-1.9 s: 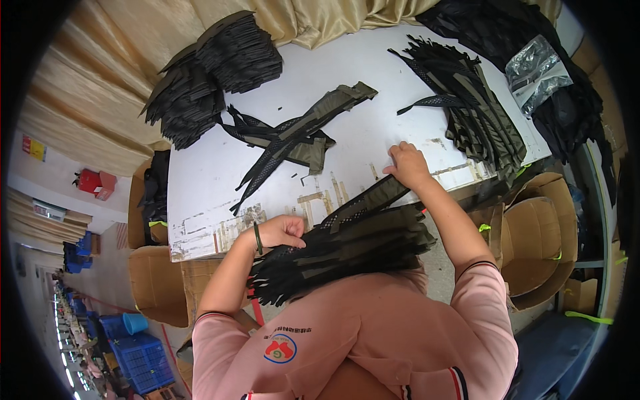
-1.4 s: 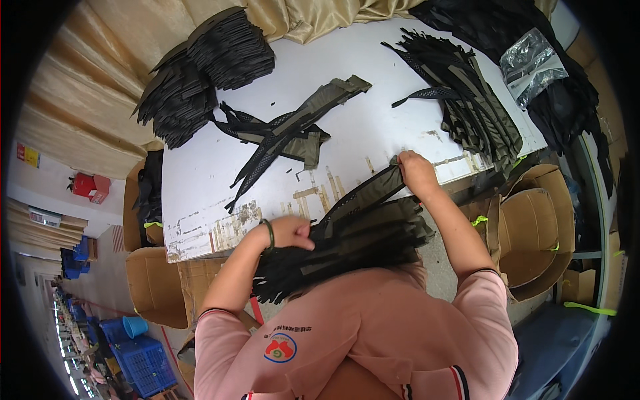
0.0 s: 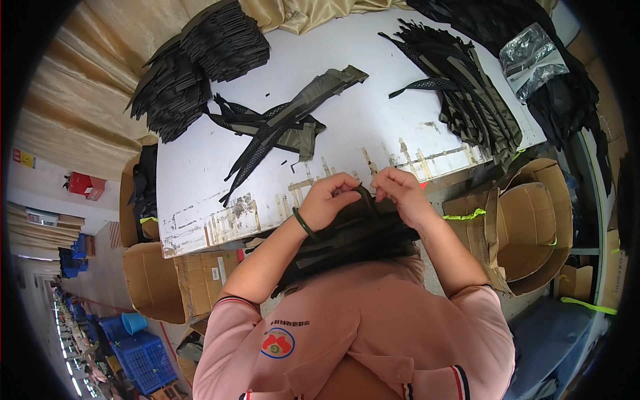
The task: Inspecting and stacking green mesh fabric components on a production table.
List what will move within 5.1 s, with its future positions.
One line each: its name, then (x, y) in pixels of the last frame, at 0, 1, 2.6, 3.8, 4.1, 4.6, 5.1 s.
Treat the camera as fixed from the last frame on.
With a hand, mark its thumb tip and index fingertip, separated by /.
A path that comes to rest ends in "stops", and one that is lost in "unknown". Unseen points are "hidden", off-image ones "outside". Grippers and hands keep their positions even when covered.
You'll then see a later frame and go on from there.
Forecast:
olive green strap with black mesh: (335, 218) (324, 227) (335, 223) hidden hidden hidden hidden
olive green strap with black mesh: (314, 104) (314, 104) (314, 104) (304, 95) (311, 92) (336, 188) (335, 221)
olive green strap with black mesh: (280, 122) (280, 122) (271, 121) (297, 175) stops
olive green strap with black mesh: hidden hidden (278, 97) (313, 148) stops
left hand: (359, 198)/(357, 194) (355, 188)/(358, 198) (237, 136)/(238, 113) (281, 110)/(274, 100) (280, 106)/(274, 102) (279, 231)/(276, 223) (337, 210)/(338, 190)
right hand: (377, 182)/(373, 189) (376, 189)/(374, 184) (407, 186)/(416, 182) (386, 211)/(391, 204) (395, 206)/(401, 200) (382, 163)/(359, 159) (354, 198)/(361, 180)

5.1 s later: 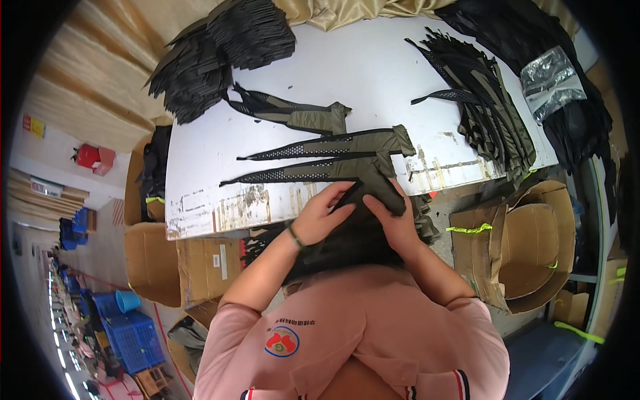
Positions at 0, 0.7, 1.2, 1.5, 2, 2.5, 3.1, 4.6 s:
olive green strap with black mesh: (350, 220) (360, 230) (368, 236) (368, 233) (356, 237) (340, 237) (341, 235) (330, 230)
left hand: (351, 210)/(354, 189) (377, 207)/(371, 203) (381, 228)/(377, 223) (373, 224)/(368, 217) (368, 220)/(372, 215) (357, 209)/(369, 209) (367, 203)/(368, 210) (374, 274)/(387, 245)
right hand: (369, 199)/(377, 182) (394, 201)/(390, 183) (398, 195)/(404, 198) (393, 199)/(394, 209) (382, 208)/(381, 220) (376, 228)/(365, 221) (382, 212)/(385, 205) (412, 206)/(421, 201)

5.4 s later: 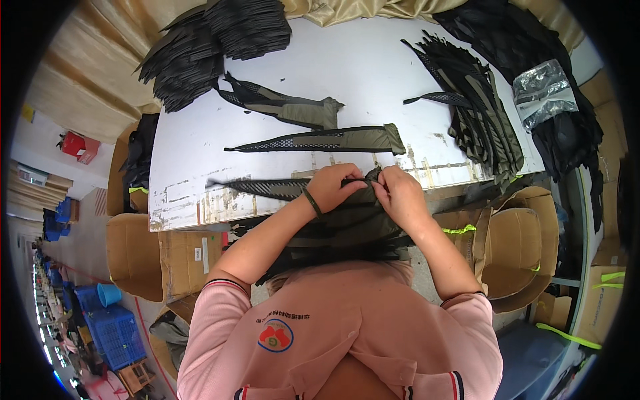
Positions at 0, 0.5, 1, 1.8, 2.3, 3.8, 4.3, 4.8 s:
olive green strap with black mesh: (295, 189) (302, 199) (299, 193) (312, 229) (330, 227) hidden hidden hidden
olive green strap with black mesh: (320, 141) (320, 141) (320, 141) (320, 141) (320, 141) (299, 206) (299, 201) (292, 203)
left hand: (362, 186)/(360, 177) (370, 203)/(366, 197) (367, 203)/(361, 198) (354, 191)/(360, 187) (362, 182)/(363, 197) (370, 183)/(362, 183) (370, 210)/(364, 203) (359, 200)/(362, 193)
right hand: (380, 184)/(384, 181) (382, 177)/(386, 176) (375, 184)/(374, 195) (371, 194)/(375, 193) (376, 199)/(382, 200) (380, 183)/(387, 165) (380, 174)/(387, 179) (381, 184)/(373, 188)

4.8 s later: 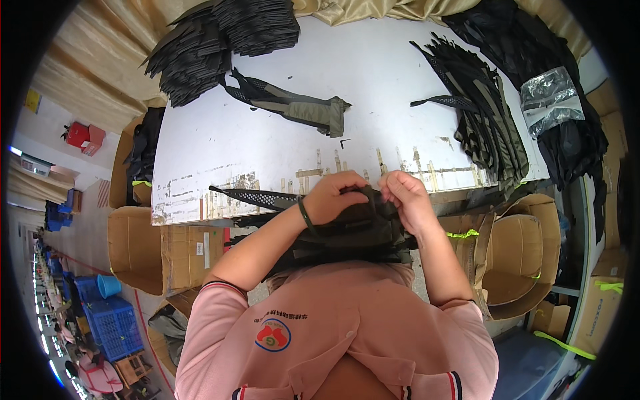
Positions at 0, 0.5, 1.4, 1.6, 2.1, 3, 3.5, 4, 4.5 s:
olive green strap with black mesh: (294, 202) (318, 223) (334, 219) (334, 219) hidden hidden hidden hidden hidden
olive green strap with black mesh: (284, 107) (284, 107) (277, 105) (285, 127) (306, 180) (300, 209) (300, 205) (311, 227) (299, 206)
olive green strap with black mesh: hidden hidden (284, 97) (291, 115) (294, 138) stops
left hand: (362, 201)/(365, 194) (359, 192)/(367, 189) (309, 130)/(309, 106) (326, 145)/(322, 124) (344, 189)/(354, 166) (367, 201)/(357, 195) (365, 204)/(359, 199) (350, 201)/(347, 197) (356, 206)/(348, 201)
right hand: (385, 186)/(377, 190) (385, 199)/(385, 194) (404, 213)/(411, 208) (409, 206)/(417, 202) (392, 168)/(396, 157) (375, 183)/(379, 182) (372, 183)/(373, 197) (410, 171)/(408, 183) (390, 184)/(396, 192)

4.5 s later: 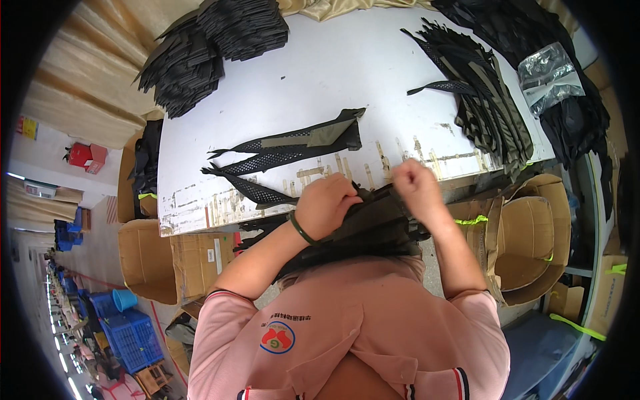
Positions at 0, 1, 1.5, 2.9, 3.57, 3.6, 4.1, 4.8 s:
olive green strap with black mesh: (298, 208) (316, 229) (314, 221) (306, 237) (315, 229) (315, 229) (325, 218) (341, 222)
left hand: (358, 202)/(350, 198) (349, 199)/(353, 191) (334, 190)/(345, 183) (339, 215)/(340, 201) (349, 199)/(344, 194) (349, 202)/(344, 195) (323, 240)/(326, 230) (351, 136)/(345, 126)
right hand: (391, 177)/(398, 185) (377, 188)/(369, 184) (366, 211)/(363, 207) (363, 206)/(358, 200) (363, 186)/(368, 178) (366, 183)/(370, 177) (390, 183)/(393, 180) (405, 192)/(413, 183)

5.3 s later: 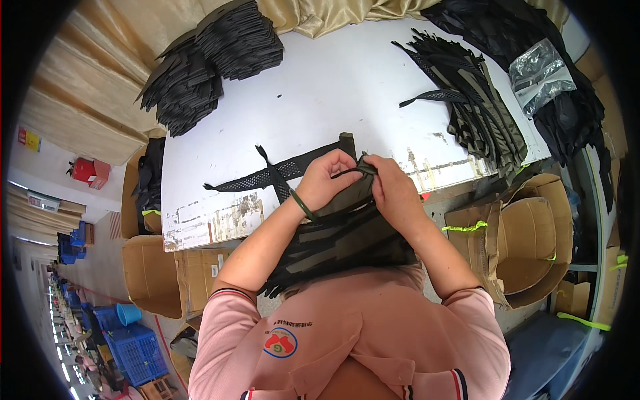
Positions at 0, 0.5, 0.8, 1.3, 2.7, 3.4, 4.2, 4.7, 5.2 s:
olive green strap with black mesh: (305, 205) (301, 212) (300, 201) (309, 205) (321, 215) (343, 227) hidden hidden hidden
olive green strap with black mesh: (287, 170) (287, 170) (287, 170) (287, 170) (287, 170) (285, 169) (299, 220) (302, 217) (310, 223)
left hand: (358, 178)/(355, 170) (363, 199)/(352, 194) (361, 212)/(352, 207) (345, 196)/(349, 192) (337, 226)/(332, 222) (328, 163)/(334, 151) (364, 199)/(358, 196) (363, 214)/(358, 207) (354, 197)/(359, 191)
right hand: (373, 182)/(371, 159) (371, 179)/(373, 177) (377, 178)/(380, 190) (368, 196)/(360, 197) (396, 180)/(396, 161) (401, 221)/(401, 209) (378, 190)/(377, 183) (383, 184)/(386, 194) (378, 196)/(371, 200)

